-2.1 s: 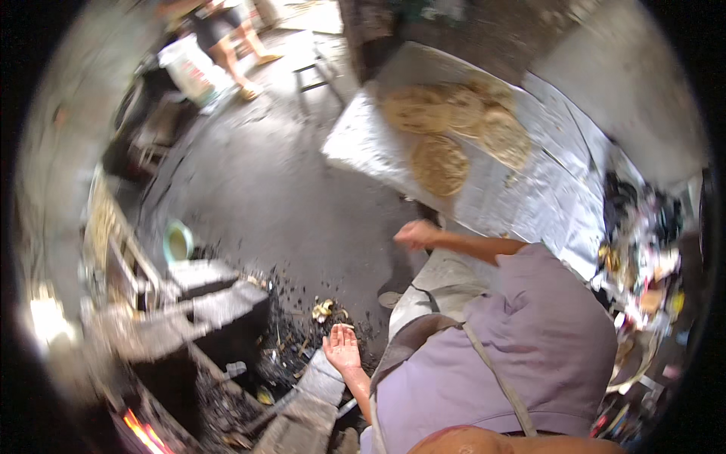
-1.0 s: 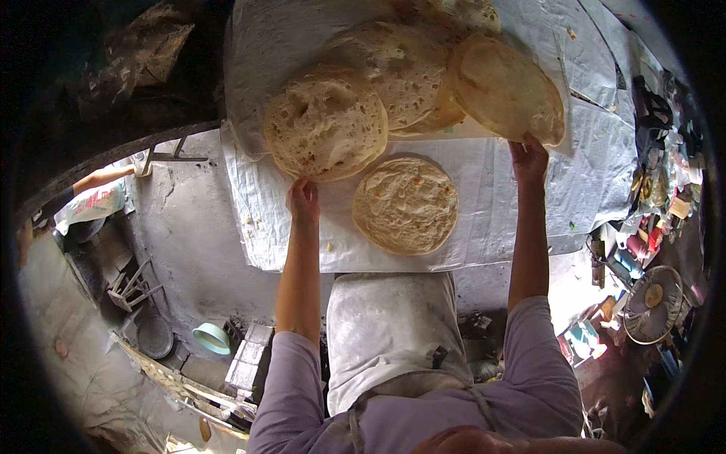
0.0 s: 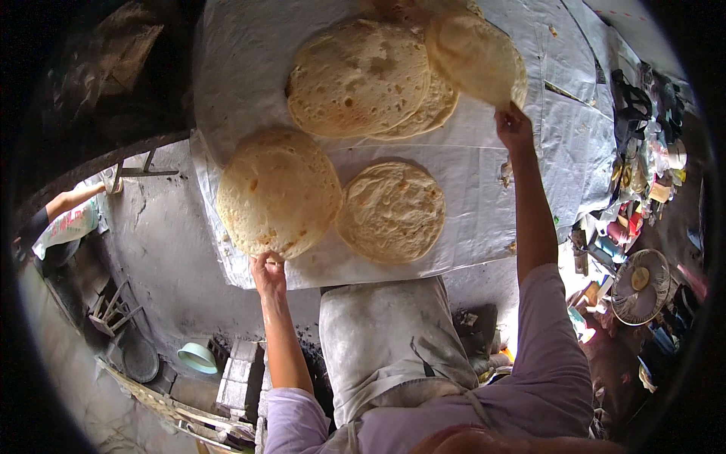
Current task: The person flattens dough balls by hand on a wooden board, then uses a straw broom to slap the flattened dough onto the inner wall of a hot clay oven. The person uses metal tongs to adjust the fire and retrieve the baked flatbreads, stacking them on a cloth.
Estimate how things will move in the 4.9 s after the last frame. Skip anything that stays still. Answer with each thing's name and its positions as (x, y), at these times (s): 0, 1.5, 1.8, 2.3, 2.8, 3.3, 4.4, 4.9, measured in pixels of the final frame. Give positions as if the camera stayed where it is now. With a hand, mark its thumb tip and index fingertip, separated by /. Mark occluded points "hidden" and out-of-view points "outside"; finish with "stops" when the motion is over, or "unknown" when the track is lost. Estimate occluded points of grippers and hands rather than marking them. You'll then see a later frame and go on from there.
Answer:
baked flatbread: (476, 59) (296, 202) (300, 199) (303, 196) hidden hidden (299, 202) (250, 271)
baked flatbread with a charred edge: (357, 77) (357, 77) (364, 79) (364, 80) (290, 205) (290, 200) (213, 312) (188, 335)
left hand: (265, 251)/(254, 238) (268, 267)/(276, 248) (293, 253)/(283, 247) (289, 253)/(284, 249) (252, 274)/(272, 247) (278, 254)/(271, 249) (202, 379)/(193, 377) (196, 389)/(187, 390)
right hand: (512, 103)/(504, 99) (329, 266)/(325, 257) (417, 111)/(414, 113) (423, 94)/(419, 100) (366, 213)/(360, 211) (365, 171)/(364, 173) (349, 186)/(355, 176) (294, 303)/(271, 294)

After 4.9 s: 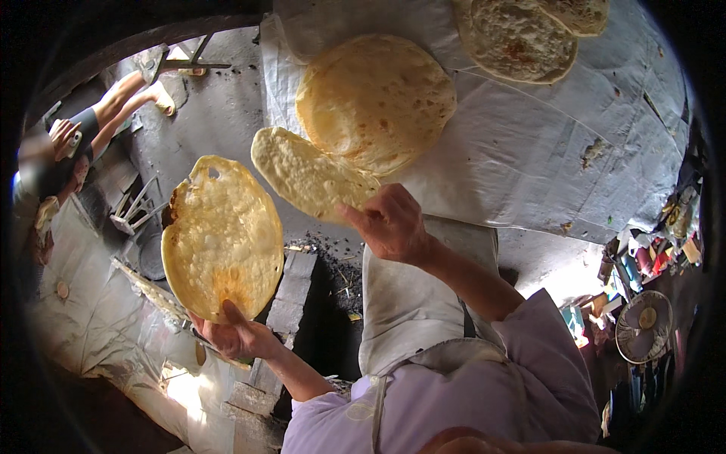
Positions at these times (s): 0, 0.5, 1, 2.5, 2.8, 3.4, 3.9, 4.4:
baked flatbread: (314, 175) (374, 110) (376, 103) (376, 103) (376, 103) (376, 103) hidden hidden
baked flatbread with a charred edge: (222, 241) (263, 230) (323, 234) (398, 201) (383, 103) (490, 61) (401, 73) hidden
baked flatbread: (573, 11) (573, 11) outside hidden hidden hidden hidden hidden
baked flatbread with a browned center: (516, 39) (516, 39) (516, 39) (538, 15) (591, 38) (624, 130) (616, 154) (387, 103)
left hand: (222, 304)/(211, 305) (250, 299)/(236, 300) (275, 304)/(264, 299) (352, 247)/(339, 243) (351, 134)/(342, 130) (513, 118)/(505, 100) (345, 134)/(331, 119) (315, 148)/(324, 132)
right hand: (359, 220)/(341, 206) (446, 123)/(451, 104) (580, 24)/(577, 25) (602, 45)/(597, 36) (640, 86)/(644, 78) (660, 181)/(659, 171) (642, 194)/(644, 193) (386, 174)/(372, 152)

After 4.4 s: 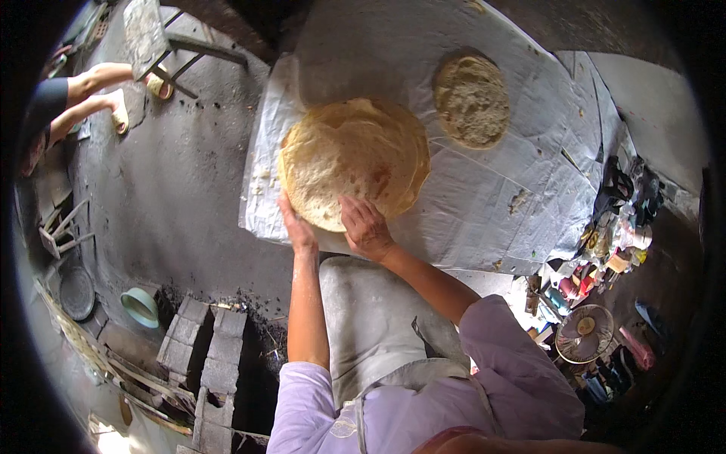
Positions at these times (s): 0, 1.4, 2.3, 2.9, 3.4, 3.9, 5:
straw broom: hidden hidden (174, 416) (168, 426) stops
piece of dough: hidden hidden hidden (85, 321) (91, 370) (154, 420) (154, 420)
left hand: (283, 198)/(289, 184) (306, 377)/(306, 356) (203, 412)/(208, 417) (166, 413)/(177, 416) (157, 411)/(169, 415) (169, 408)/(176, 416) (169, 406)/(173, 416)
right hand: (349, 227)/(341, 206) (263, 310)/(256, 310) (106, 334)/(107, 330) (86, 317)/(82, 313) (87, 364)/(86, 362) (143, 403)/(144, 405) (167, 404)/(170, 407)

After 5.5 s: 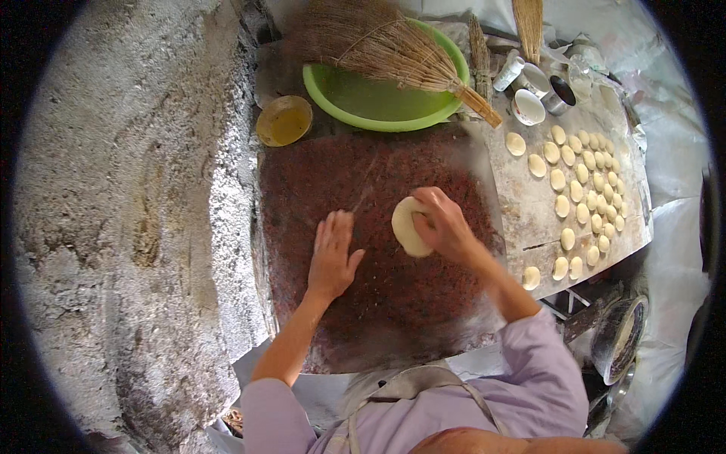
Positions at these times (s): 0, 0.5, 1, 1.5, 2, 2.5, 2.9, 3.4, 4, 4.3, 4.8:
piece of dough: (413, 226) (419, 223) (420, 207) (422, 190) (411, 221) (421, 202) (425, 204) (418, 225) (432, 213) (420, 218) (421, 229)
left hand: (369, 243)/(360, 209) (337, 248)/(332, 218) (329, 240)/(329, 206) (347, 231)/(334, 203) (348, 232)/(332, 203) (347, 231)/(332, 203) (346, 232)/(332, 203) (340, 236)/(329, 208) (332, 315)/(305, 275) (422, 280)/(401, 232) (445, 304)/(452, 263)
right hand: (417, 217)/(414, 196) (395, 120)/(398, 119) (369, 211)/(385, 174) (407, 222)/(430, 187) (395, 228)/(421, 188) (399, 215)/(420, 180) (411, 220)/(428, 185) (386, 258)/(394, 213) (395, 218)/(408, 184) (394, 301)/(392, 267) (451, 289)/(457, 264)

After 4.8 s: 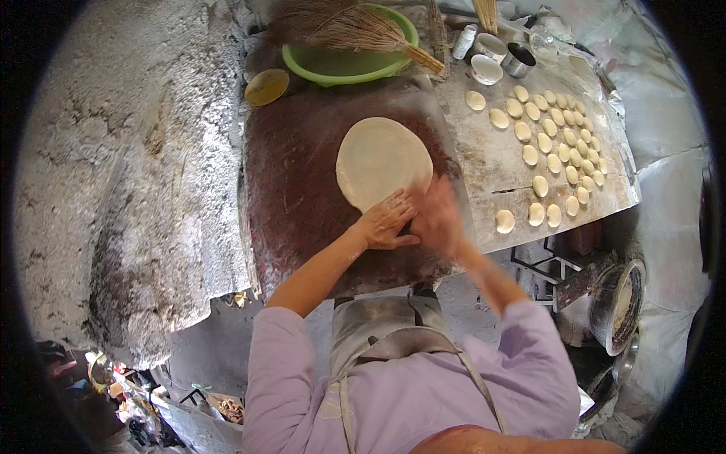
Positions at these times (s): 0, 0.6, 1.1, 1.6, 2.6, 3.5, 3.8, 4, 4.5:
straw broom: (354, 30) (354, 30) (354, 30) (354, 30) (354, 30) (354, 30) (354, 30) (340, 32) (389, 82)
piece of dough: (383, 166) (387, 171) (383, 179) (381, 183) (375, 188) (396, 185) (353, 202) (339, 221) (277, 234)
left hand: (414, 240)/(418, 200) (326, 328)/(304, 286) (424, 235)/(423, 187) (380, 284)/(358, 225) (434, 186)/(418, 138) (369, 155)/(357, 129) (304, 162)/(340, 153) (273, 195)/(319, 180) (211, 230)/(229, 160)
right hand: (415, 217)/(415, 186) (367, 165)/(373, 132) (385, 298)/(370, 259) (332, 223)/(335, 183) (420, 305)/(422, 269) (442, 164)/(446, 162) (387, 203)/(369, 192) (401, 100)/(406, 67) (453, 187)/(455, 180)

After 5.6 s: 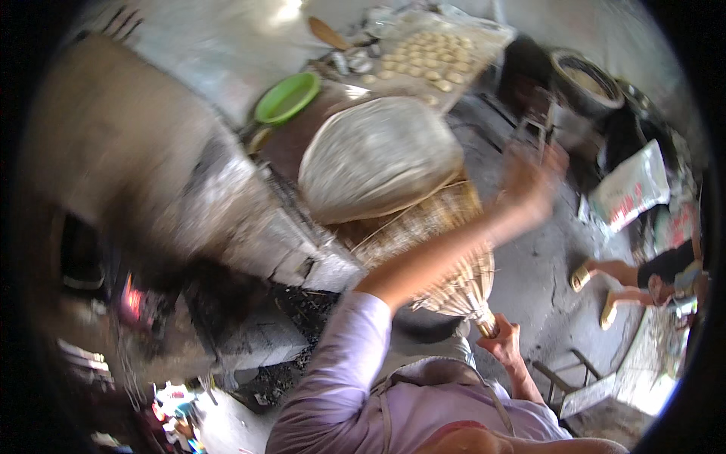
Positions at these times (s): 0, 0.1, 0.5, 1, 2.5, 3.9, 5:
straw broom: (429, 236) (420, 219) (296, 260) (258, 292) (322, 352) (142, 277) (70, 194)
piece of dough: (380, 159) (378, 135) (207, 172) (190, 316) (239, 366) (78, 307) hidden
left hand: (540, 194)/(540, 167) (589, 311)/(600, 266) (251, 395)/(257, 339) (279, 360)/(290, 335) (326, 403)/(326, 387) (96, 318)/(102, 303) (222, 412)/(226, 401)
right hand: (483, 336)/(491, 324) (472, 337)/(480, 326) (392, 383)/(395, 368) (275, 385)/(254, 376) (300, 366)/(294, 364) (194, 391)/(183, 353) (64, 259)/(66, 264)

